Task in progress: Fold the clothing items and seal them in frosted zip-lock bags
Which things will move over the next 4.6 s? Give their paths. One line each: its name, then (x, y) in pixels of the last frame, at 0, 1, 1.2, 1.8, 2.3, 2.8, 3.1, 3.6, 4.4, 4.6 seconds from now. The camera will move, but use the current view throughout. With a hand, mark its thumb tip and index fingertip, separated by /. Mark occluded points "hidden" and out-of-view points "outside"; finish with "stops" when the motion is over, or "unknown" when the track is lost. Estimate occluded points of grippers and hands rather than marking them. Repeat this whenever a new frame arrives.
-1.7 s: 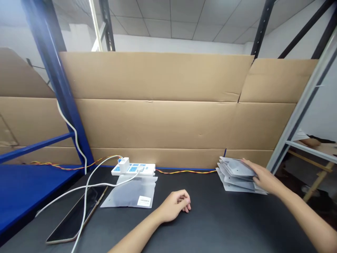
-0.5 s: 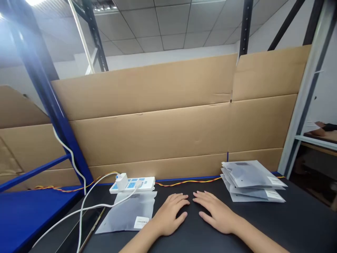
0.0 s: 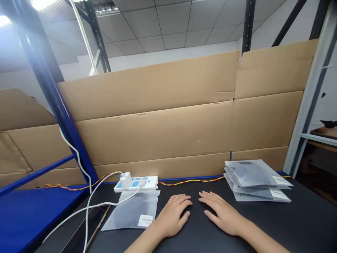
frosted zip-lock bag: (133, 210) (133, 211) (149, 210) (194, 247) (191, 237) (188, 234) (194, 242) (201, 250) (175, 197) (176, 197)
navy blue garment: hidden hidden hidden hidden (190, 239) (186, 235) (192, 242) (207, 209) (230, 242) (225, 250)
left hand: (188, 214)/(194, 206) (179, 212)/(178, 197) (190, 218)/(191, 201) (194, 226)/(192, 207) (179, 195)/(178, 200) (176, 190)/(178, 194) (182, 195)/(184, 200) (195, 218)/(197, 199) (182, 206)/(185, 199) outside/(232, 245)
right hand: (206, 213)/(198, 200) (207, 213)/(199, 201) (206, 213)/(199, 201) (199, 214)/(200, 219) (204, 218)/(207, 226) (203, 215)/(198, 211) (198, 224)/(194, 215) (210, 201)/(210, 204) (246, 227)/(239, 215) (244, 252)/(238, 230)

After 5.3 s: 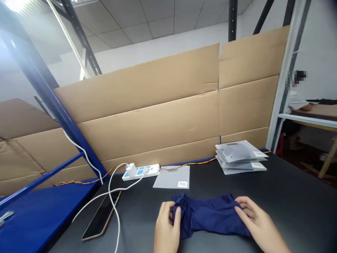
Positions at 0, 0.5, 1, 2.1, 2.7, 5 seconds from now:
navy blue garment: (210, 216) (208, 219) (206, 227) (200, 212) (200, 212) (199, 233)
left hand: (178, 210)/(178, 209) (170, 216)/(171, 216) (174, 232)/(176, 209) (171, 176)/(173, 183) (172, 177)/(174, 183) (155, 233)/(155, 238)
right hand: (235, 208)/(234, 204) (239, 207)/(239, 209) (247, 233)/(238, 222) (214, 174)/(213, 176) (216, 175)/(215, 178) (252, 232)/(245, 224)

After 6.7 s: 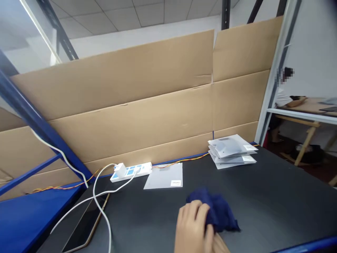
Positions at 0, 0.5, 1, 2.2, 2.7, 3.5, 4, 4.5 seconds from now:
frosted zip-lock bag: (165, 176) (163, 176) (170, 190) (180, 216) (190, 217) (195, 224) stops
navy blue garment: (215, 210) (216, 204) hidden (205, 171) (193, 184) (207, 213) (192, 201) (197, 232)
left hand: (202, 225)/(206, 212) (178, 190)/(182, 185) (165, 185)/(168, 179) (176, 198)/(176, 196) (183, 200)/(183, 203) (188, 214)/(190, 198) (184, 205)/(186, 197) (187, 209)/(184, 213)

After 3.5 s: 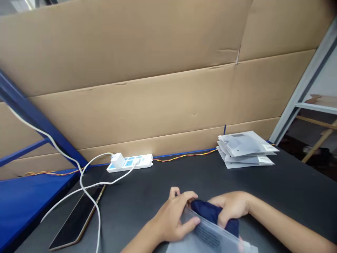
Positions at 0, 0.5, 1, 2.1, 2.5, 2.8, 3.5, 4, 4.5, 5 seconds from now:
frosted zip-lock bag: (208, 240) (205, 232) (207, 237) (206, 233) (195, 229) (191, 234) (198, 198) (190, 191) (241, 139) (246, 140)
navy blue garment: (215, 216) (198, 201) (204, 239) (206, 237) (195, 232) (190, 235) (199, 199) hidden hidden hidden
left hand: (196, 220)/(198, 201) (191, 208)/(193, 199) (194, 214)/(190, 217) (191, 203)/(187, 210) (184, 200)/(184, 203) (193, 198)/(194, 200) (174, 180)/(171, 186) (172, 177)/(173, 173) (176, 179)/(177, 185) (176, 183)/(180, 174)
right hand: (223, 234)/(206, 221) (200, 198)/(201, 198) (207, 205)/(205, 219) (207, 204)/(204, 214) (206, 198)/(207, 200) (195, 203)/(199, 209) (211, 167)/(213, 172) (205, 195)/(187, 182) (239, 147)/(238, 136) (202, 178)/(194, 170)

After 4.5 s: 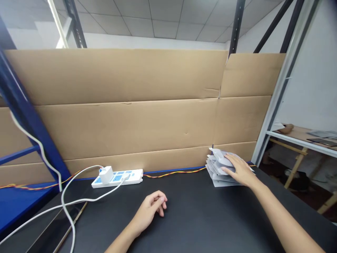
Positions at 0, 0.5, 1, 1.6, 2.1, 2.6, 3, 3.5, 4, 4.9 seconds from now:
left hand: (166, 196)/(167, 203) (166, 201)/(170, 192) (170, 187)/(173, 179) (170, 187)/(173, 179) (170, 188)/(173, 180) (169, 190)/(172, 183) (168, 190)/(171, 184) (167, 190)/(171, 185) (167, 188)/(171, 183) (167, 187)/(171, 183)
right hand: (225, 166)/(224, 155) (191, 195)/(184, 187) (182, 181)/(178, 174) (183, 183)/(179, 176) (184, 183)/(179, 176) (185, 186)/(181, 179) (185, 186)/(181, 180) (185, 187)/(181, 180) (186, 186)/(182, 180) (189, 183)/(181, 179)

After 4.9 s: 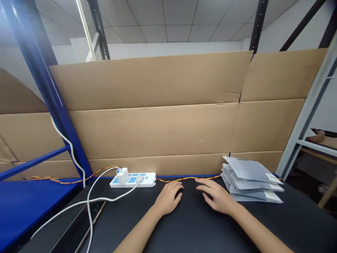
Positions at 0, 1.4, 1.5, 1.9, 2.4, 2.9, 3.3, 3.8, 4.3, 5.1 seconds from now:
frosted zip-lock bag: (251, 171) (202, 238) (191, 228) (178, 226) (185, 244) (147, 252) (146, 216) stops
navy blue garment: hidden (204, 241) (192, 231) (178, 227) (184, 246) (217, 222) (205, 228) (206, 214) (205, 218) (199, 230)
left hand: (180, 194)/(184, 190) (184, 204)/(186, 213) (176, 196)/(178, 202) (167, 190)/(168, 197) (176, 200)/(179, 190) (158, 227)/(166, 205) (169, 208)/(174, 200) (179, 219)/(189, 208) (192, 237)/(195, 212) outside
right hand: (204, 192)/(195, 187) (194, 207)/(196, 210) (197, 206)/(200, 210) (194, 204)/(191, 208) (187, 231)/(184, 228) (220, 207)/(218, 201) (213, 213)/(209, 205) (222, 210)/(220, 201) (221, 208)/(220, 203) (243, 239)/(244, 237)

